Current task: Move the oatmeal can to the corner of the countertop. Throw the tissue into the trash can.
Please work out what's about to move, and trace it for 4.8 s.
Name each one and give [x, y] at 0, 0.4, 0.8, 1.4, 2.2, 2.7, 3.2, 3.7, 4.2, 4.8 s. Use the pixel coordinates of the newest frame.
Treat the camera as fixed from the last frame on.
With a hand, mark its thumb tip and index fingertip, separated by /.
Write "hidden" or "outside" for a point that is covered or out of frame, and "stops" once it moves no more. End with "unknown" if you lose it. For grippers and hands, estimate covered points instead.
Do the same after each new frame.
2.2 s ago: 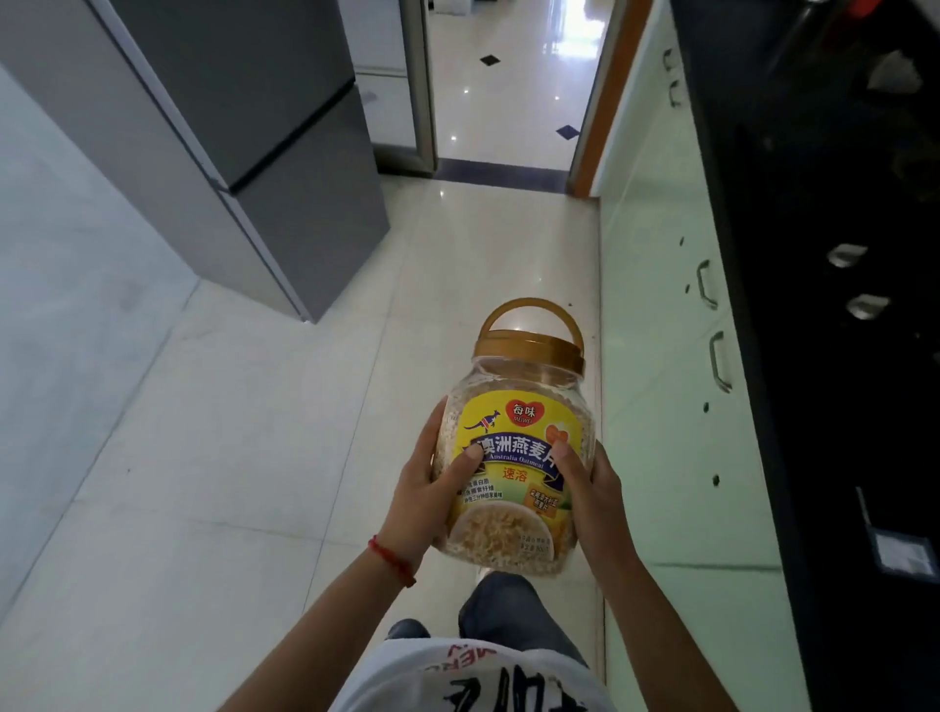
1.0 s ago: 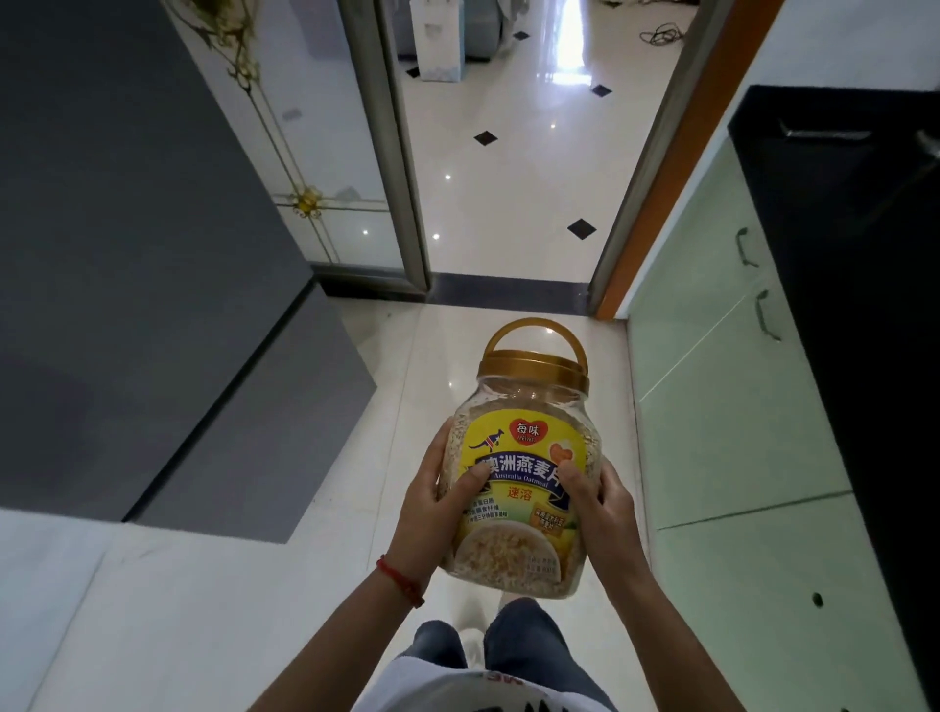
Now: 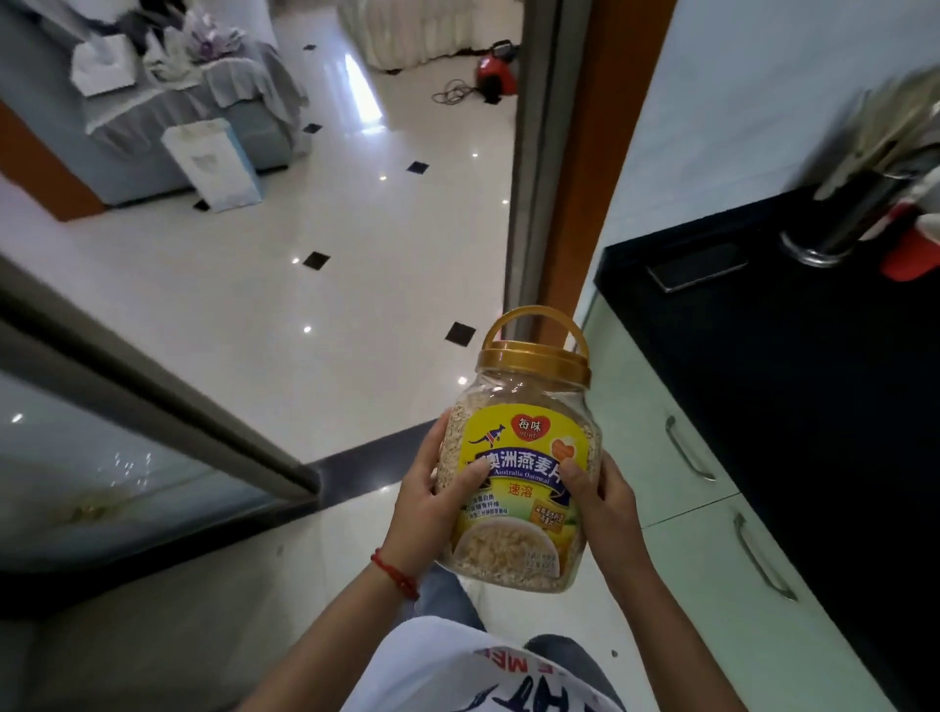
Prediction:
oatmeal jar with gold lid and yellow label: [521, 465] [639, 382] [787, 326] [855, 269] [918, 256] [923, 246] [922, 246] [922, 246] hidden hidden
left hand: [499, 463]/[471, 415] [623, 361]/[607, 324] [777, 305]/[764, 275] [844, 256]/[837, 229] [870, 259]/[861, 231] [876, 249]/[855, 235] [851, 322]/[849, 323] [929, 530]/[931, 540] outside outside
right hand: [561, 469]/[555, 437] [678, 382]/[674, 380] [832, 327]/[825, 328] [854, 283]/[911, 281] [893, 279]/outside [902, 269]/outside [923, 404]/outside outside outside outside

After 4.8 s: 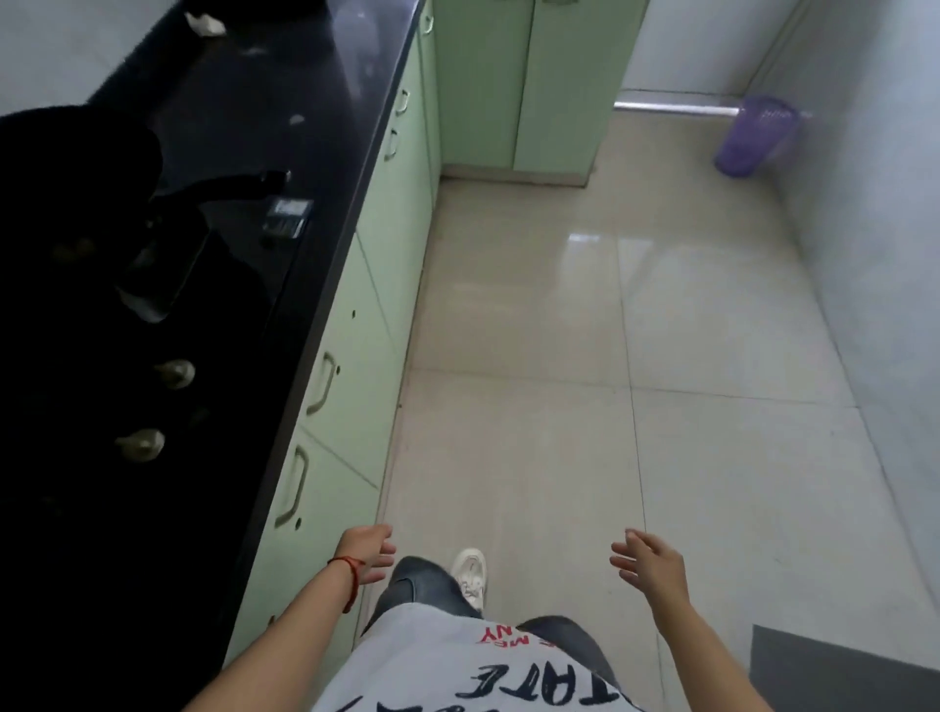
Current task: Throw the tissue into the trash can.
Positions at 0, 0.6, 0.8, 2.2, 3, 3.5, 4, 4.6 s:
crumpled white tissue: [206, 23] [206, 23] [206, 23] [206, 23] [206, 23] [206, 23] [204, 24] outside
left hand: [391, 530]/[395, 537] [462, 317]/[463, 321] [457, 284]/[459, 285] [438, 107]/[439, 114] [338, 49]/[315, 53] [338, 60]/[319, 72] stops
right hand: [629, 534]/[623, 531] [646, 375]/[644, 380] [630, 293]/[626, 299] [500, 61]/[496, 64] outside outside [215, 29]/[204, 32] outside

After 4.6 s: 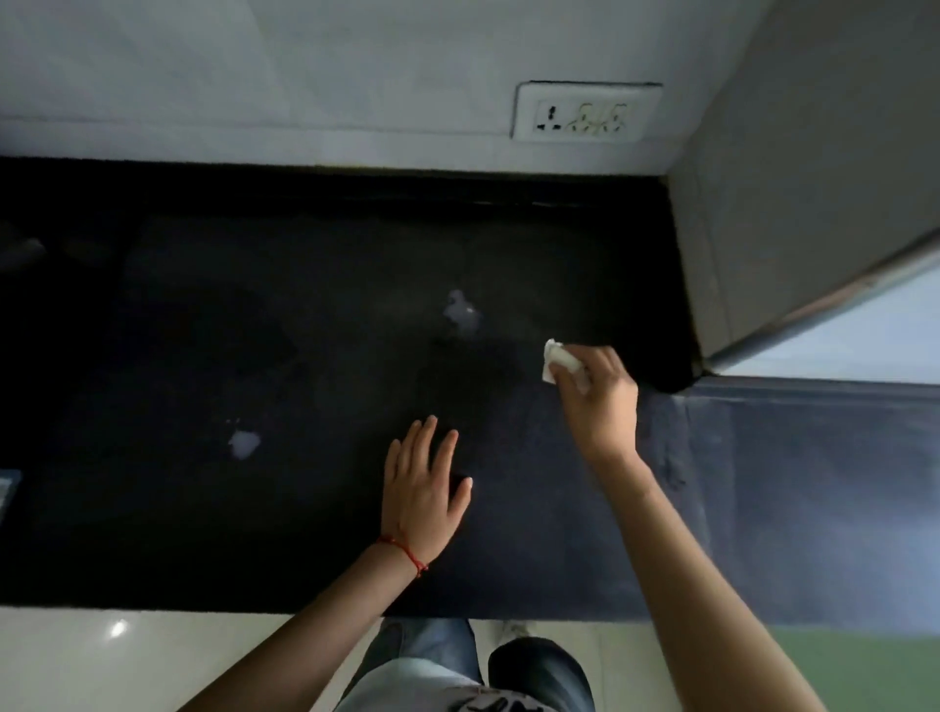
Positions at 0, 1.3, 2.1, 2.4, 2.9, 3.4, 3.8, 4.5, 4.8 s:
crumpled white tissue: [562, 363] outside outside outside outside outside outside outside outside
left hand: [464, 480]/[448, 443] outside outside outside outside outside outside outside outside
right hand: [557, 362]/[558, 352] outside outside outside outside outside outside outside unknown

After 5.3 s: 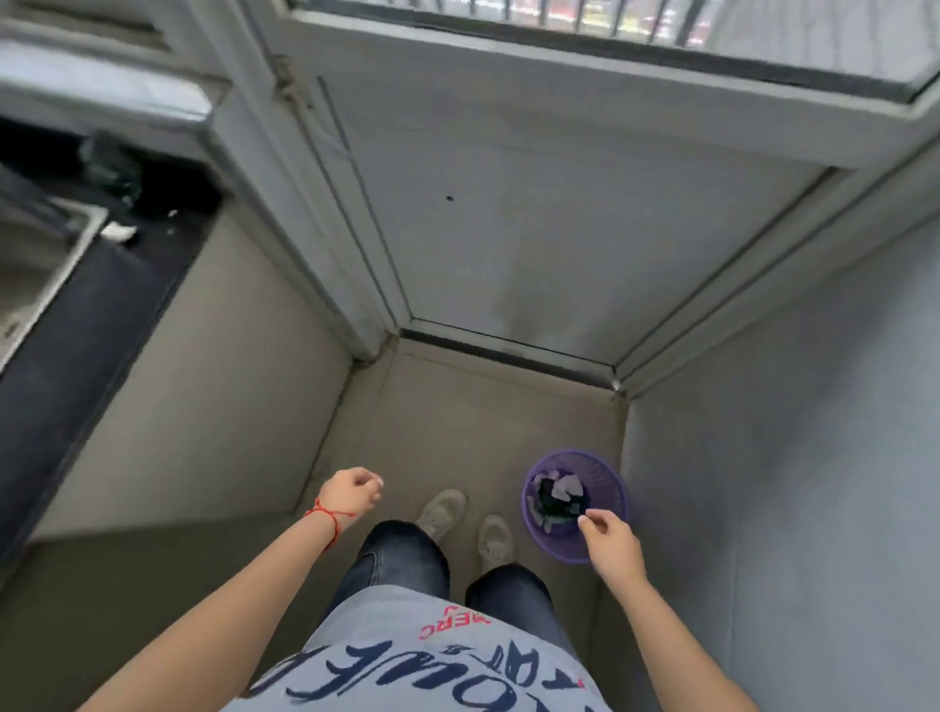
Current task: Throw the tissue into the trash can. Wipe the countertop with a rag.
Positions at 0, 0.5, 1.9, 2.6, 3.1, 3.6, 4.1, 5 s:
left hand: [375, 483]/[385, 489] outside outside outside outside unknown
right hand: [583, 517]/[584, 513] [433, 514]/[438, 508] outside outside outside outside unknown

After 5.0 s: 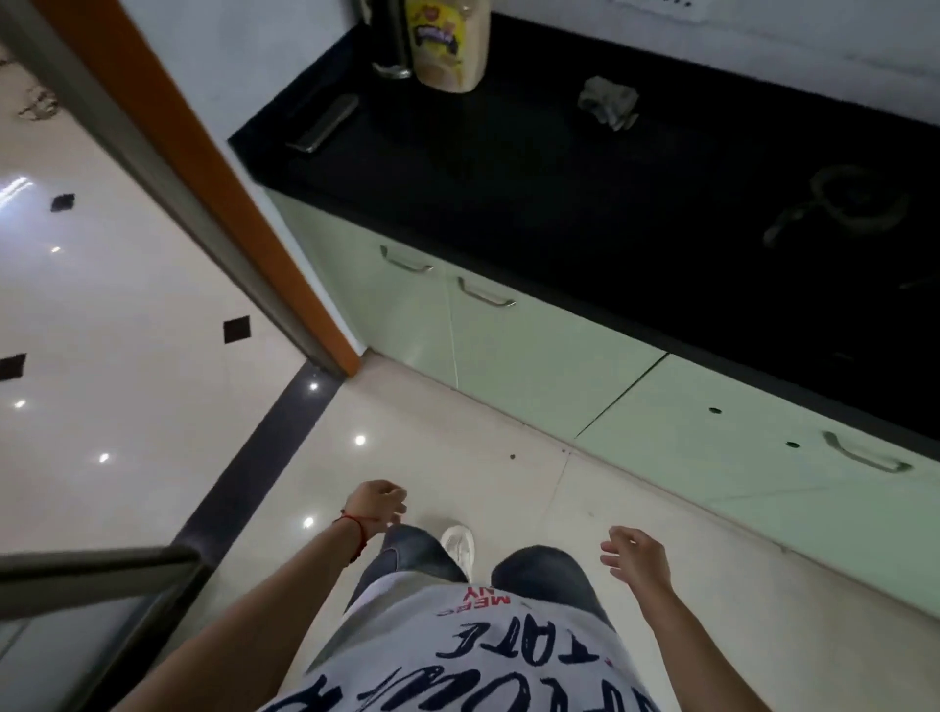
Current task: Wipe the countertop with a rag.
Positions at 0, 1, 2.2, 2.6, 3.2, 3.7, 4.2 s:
gray cloth rag: [608, 103] [608, 103] [615, 121] [714, 280] outside outside outside
left hand: [402, 490]/[407, 499] [509, 214]/[498, 192] [505, 223]/[505, 204] [587, 246]/[595, 251] [719, 499]/[718, 503] [826, 572]/[835, 585] outside
right hand: [612, 533]/[604, 534] [607, 160]/[608, 157] [614, 124]/[615, 120] [709, 289]/[707, 282] outside outside outside

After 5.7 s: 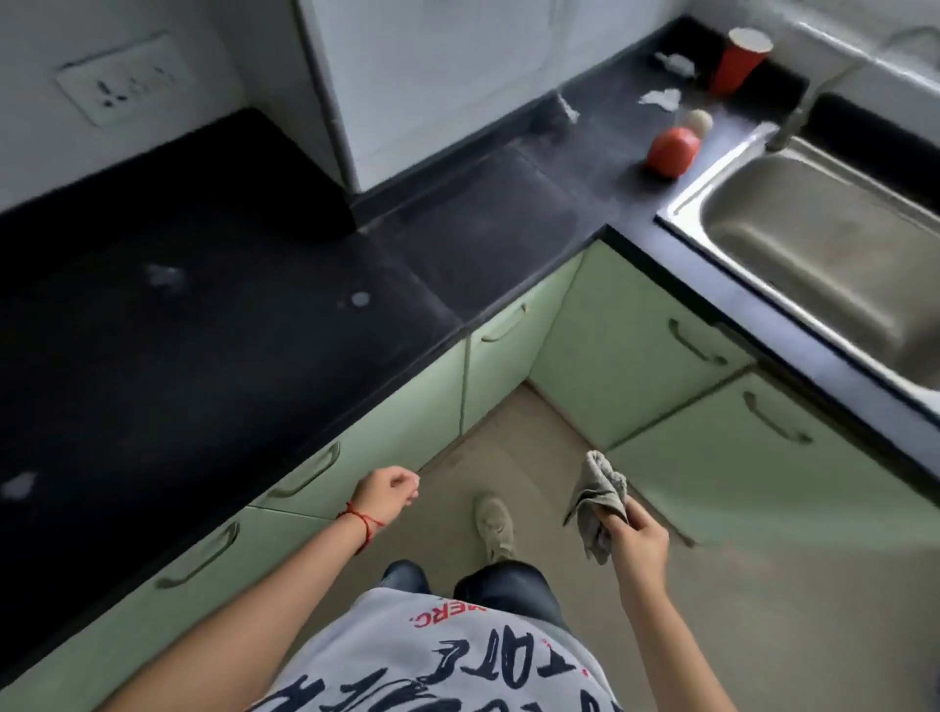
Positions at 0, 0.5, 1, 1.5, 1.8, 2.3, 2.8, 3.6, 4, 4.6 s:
gray cloth rag: [596, 502] [440, 271] [349, 278] [323, 272] [230, 270] [155, 255] [141, 242] [129, 234] [140, 251] [89, 227]
left hand: [413, 479]/[423, 487] [336, 407]/[325, 399] [307, 415]/[279, 401] [305, 413]/[274, 398] [235, 420]/[203, 417] [215, 427]/[182, 416] [217, 427]/[183, 413] [212, 429]/[181, 412] stops
right hand: [599, 514]/[592, 501] [454, 288]/[443, 277] [370, 299]/[336, 276] [346, 287]/[311, 269] [262, 281]/[221, 258] [172, 269]/[140, 253] [170, 257]/[131, 241] [161, 240]/[120, 232] [177, 251]/[127, 248] [121, 236]/[83, 226]

